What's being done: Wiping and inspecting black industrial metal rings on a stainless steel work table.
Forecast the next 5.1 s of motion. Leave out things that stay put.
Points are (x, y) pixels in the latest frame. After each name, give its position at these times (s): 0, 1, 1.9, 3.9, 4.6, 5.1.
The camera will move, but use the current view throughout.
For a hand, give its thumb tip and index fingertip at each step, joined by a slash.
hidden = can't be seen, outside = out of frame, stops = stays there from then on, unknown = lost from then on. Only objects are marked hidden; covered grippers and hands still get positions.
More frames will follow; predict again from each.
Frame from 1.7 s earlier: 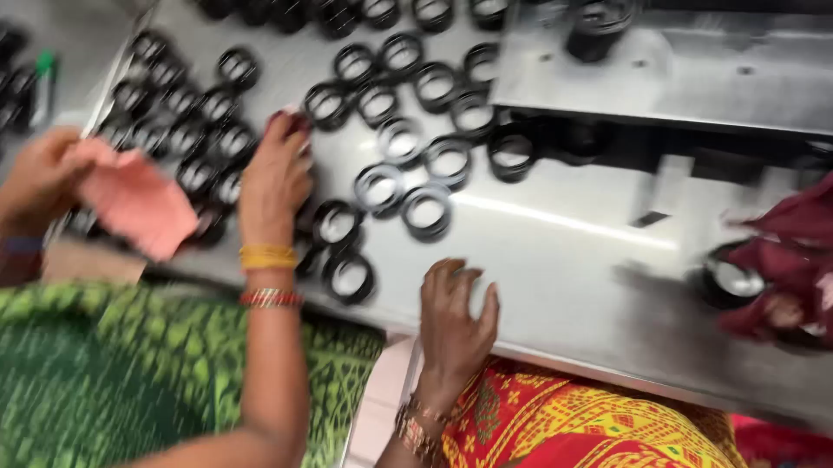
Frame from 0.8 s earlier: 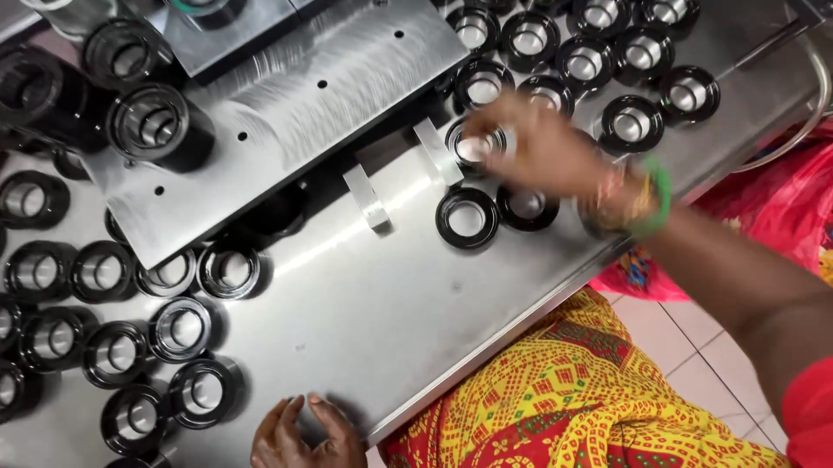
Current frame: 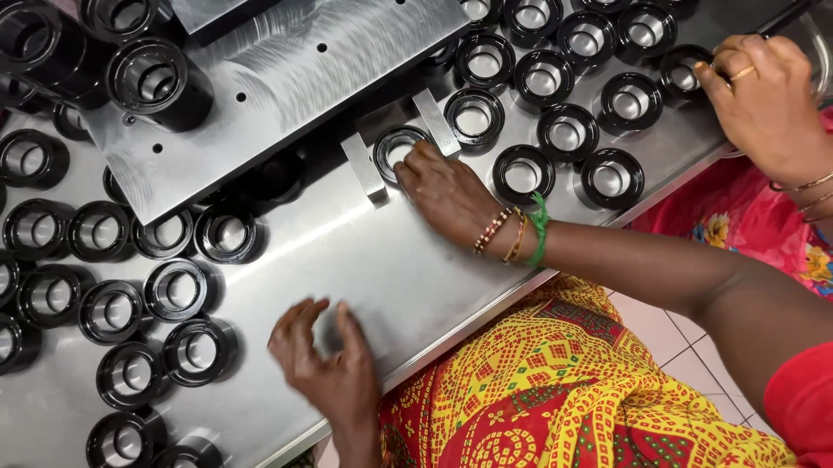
black metal ring: (401, 153) (408, 156) (312, 245) hidden hidden hidden
black metal ring: (523, 175) (490, 193) (474, 231) (426, 156) (425, 130) (380, 239)
black metal ring: (568, 134) (568, 134) (568, 134) (568, 134) (556, 142) (479, 183)
left hand: (340, 310)/(328, 305) (423, 185)/(420, 176) (240, 303)/(252, 268) unknown
right hand: (419, 187)/(404, 165) (483, 237)/(489, 203) (471, 266)/(470, 239) (428, 200)/(421, 171) (514, 171)/(525, 136) (475, 220)/(471, 201)

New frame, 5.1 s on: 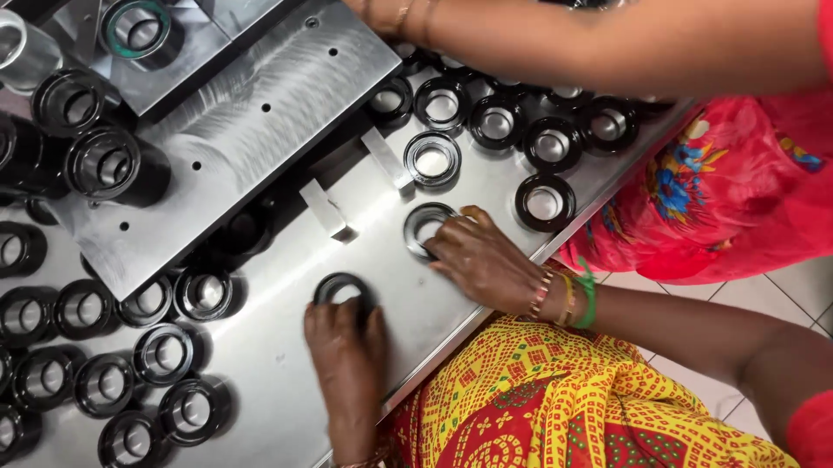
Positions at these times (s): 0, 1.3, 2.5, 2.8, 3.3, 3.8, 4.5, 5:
black metal ring: (342, 299) (238, 385) stops
black metal ring: (429, 230) (366, 179) (260, 301) (250, 320) stops
black metal ring: (432, 160) (450, 192) (376, 177) (378, 190) (334, 303) (269, 447) stops
black metal ring: (544, 203) (544, 203) (544, 203) (502, 246) (405, 248) (363, 186) (330, 298) (297, 366)
black metal ring: (497, 122) (497, 122) (497, 122) (497, 122) (497, 122) (497, 122) (389, 229) (346, 192)
left hand: (379, 313)/(360, 302) (377, 243)/(339, 219) (298, 310)/(266, 325) (376, 263)/(342, 248) (372, 318)/(354, 318) (385, 289)/(349, 278) (370, 313)/(345, 314) (337, 340)/(299, 345)
right hand: (433, 265)/(426, 247) (463, 221)/(465, 202) (391, 220)/(381, 201) (488, 290)/(489, 251) (409, 285)/(400, 259) (389, 220)/(372, 206) (394, 262)/(389, 243) (417, 245)/(409, 215)

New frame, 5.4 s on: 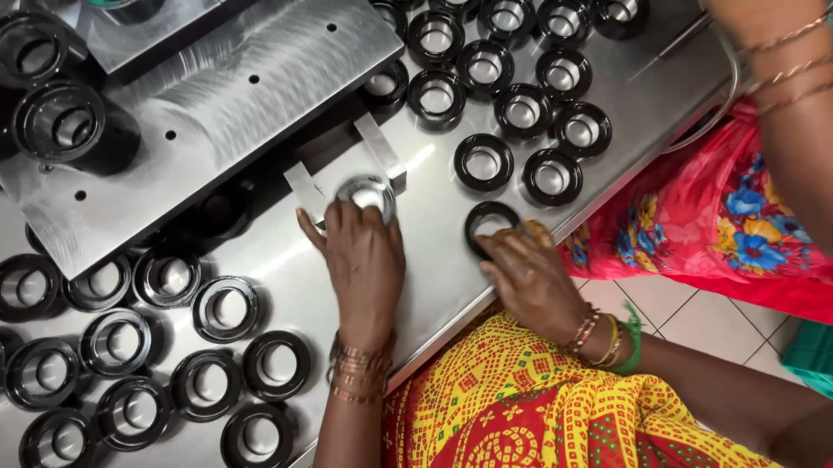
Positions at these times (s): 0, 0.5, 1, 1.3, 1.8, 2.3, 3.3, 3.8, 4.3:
black metal ring: (228, 309) (228, 309) (228, 309) (228, 309) (228, 309) (202, 325) (177, 334) (138, 353) (138, 353)
black metal ring: (364, 202) (292, 271) (262, 264) stops
black metal ring: (492, 227) (363, 187) (346, 175) (360, 265) (275, 329) (270, 342) (240, 358) (206, 374) (206, 374)
black metal ring: (483, 162) (483, 162) (480, 160) (434, 214) (339, 190) (363, 298) (251, 426) (215, 448) (215, 448)
black metal ring: (522, 112) (522, 112) (522, 112) (522, 112) (522, 112) (522, 112) (339, 167) (329, 181) (273, 318)
black metal ring: (436, 97) (436, 97) (436, 97) (436, 97) (436, 97) (436, 97) (436, 97) (446, 161) (393, 208)
left hand: (399, 221)/(371, 207) (330, 286)/(303, 286) (390, 212)/(353, 188) (394, 287)/(367, 293) (324, 339)/(278, 345) (306, 356)/(266, 356) (241, 417)/(231, 370) (362, 242)/(337, 216) (316, 329)/(294, 328)
right hand: (483, 265)/(479, 235) (376, 219)/(356, 198) (469, 193)/(471, 162) (439, 247)/(434, 217) (343, 224)/(344, 203) (378, 330)/(369, 307) (360, 198)/(350, 184) (441, 207)/(437, 179) (376, 260)/(363, 233)

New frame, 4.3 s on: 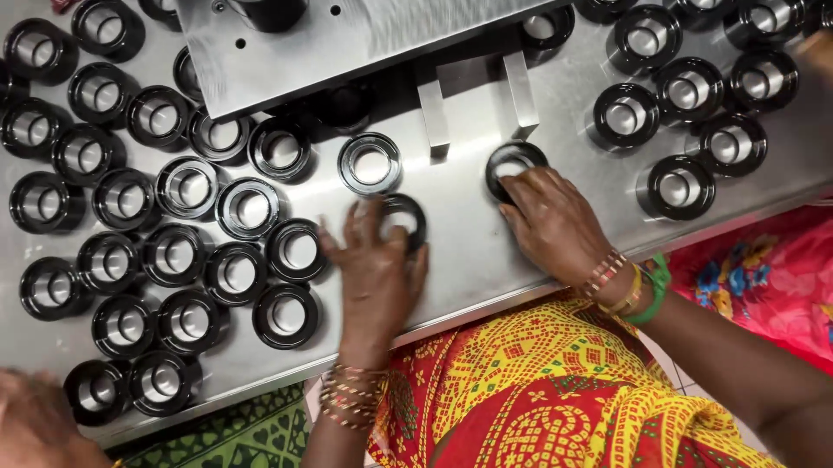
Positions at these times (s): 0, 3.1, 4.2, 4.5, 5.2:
black metal ring: hidden (598, 141) (475, 147) (470, 156) (262, 371)
black metal ring: hidden (335, 252) (335, 252) (335, 252) (315, 252)
left hand: (426, 249)/(407, 241) (332, 333)/(304, 337) (330, 320)/(312, 325) (327, 320)/(309, 326) (279, 294)/(201, 293)
right hand: (505, 209)/(505, 179) (651, 230)/(643, 214) (459, 183)/(456, 161) (459, 194)/(456, 173) (322, 284)/(313, 216)

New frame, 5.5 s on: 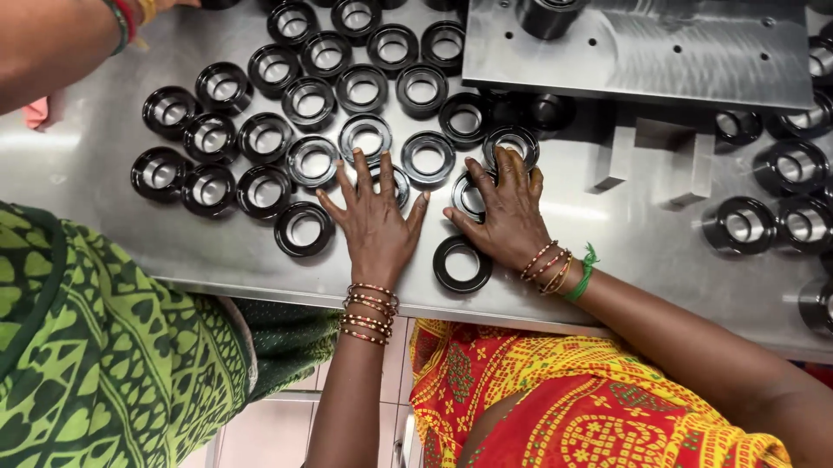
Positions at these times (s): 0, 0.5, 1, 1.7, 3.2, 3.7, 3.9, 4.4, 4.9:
black metal ring: (476, 195) (399, 204) (416, 193) stops
black metal ring: (383, 189) (340, 179) hidden hidden hidden hidden hidden hidden hidden
black metal ring: (510, 148) (431, 156) (426, 144) stops
black metal ring: (741, 226) (741, 226) (741, 226) (690, 196) (630, 198) stops
black metal ring: hidden hidden (814, 232) (814, 232) (688, 220) (559, 177) (527, 165) (562, 157) (562, 157)
black metal ring: hidden hidden hidden (796, 187) (757, 225) (664, 203) (675, 202) (624, 235) (424, 243)
black metal ring: hidden hidden hidden outside outside outside outside (775, 276) (539, 203)
left hand: (428, 195)/(380, 152) (378, 184)/(333, 146) (394, 186)/(340, 151) (594, 236)/(578, 204) (683, 252)/(662, 237) (542, 209)/(524, 196) (521, 194)/(496, 174) (662, 268)/(649, 255) (667, 235)/(661, 197)
right hand: (446, 215)/(467, 160) (372, 222)/(404, 161) (619, 228)/(638, 199) (655, 234)/(655, 207) (731, 245)/(739, 241) (647, 235)/(646, 223) (712, 254)/(727, 237) (685, 306)/(696, 287) (724, 217)/(730, 195)

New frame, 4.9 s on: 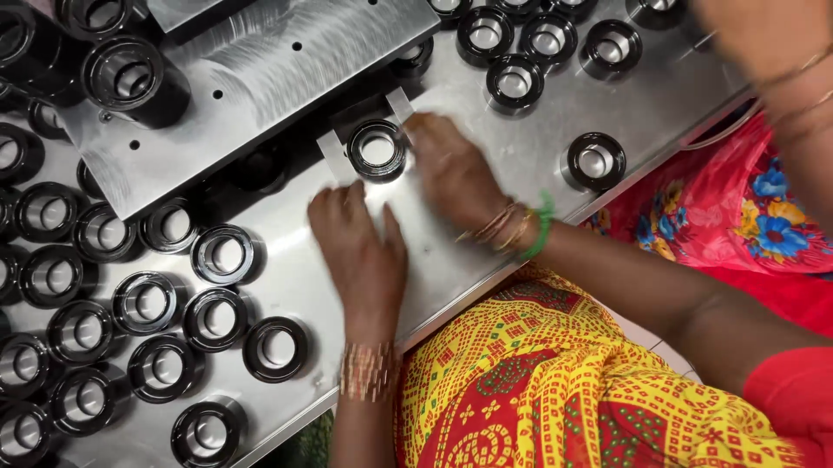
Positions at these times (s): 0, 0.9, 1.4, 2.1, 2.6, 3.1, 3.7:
black metal ring: (595, 160) (595, 160) (595, 160) (595, 160) (567, 160) (462, 208) (391, 200)
black metal ring: (515, 83) (372, 139) (393, 190) (261, 227) (225, 253) (234, 238) (234, 238)
black metal ring: (484, 35) (484, 35) (475, 123) (334, 183) (334, 183) (372, 163) (244, 407)
left hand: (388, 208)/(353, 184) (378, 201)/(346, 175) (426, 211)/(401, 207) (274, 256)/(236, 248) (262, 276)/(221, 269) (426, 180)/(375, 151) (322, 353)/(282, 348)
right hand: (423, 145)/(413, 123) (400, 167)/(377, 143) (469, 157)/(473, 146) (406, 190)/(399, 156) (532, 184)/(553, 143) (463, 242)/(449, 221) (395, 230)/(373, 191)

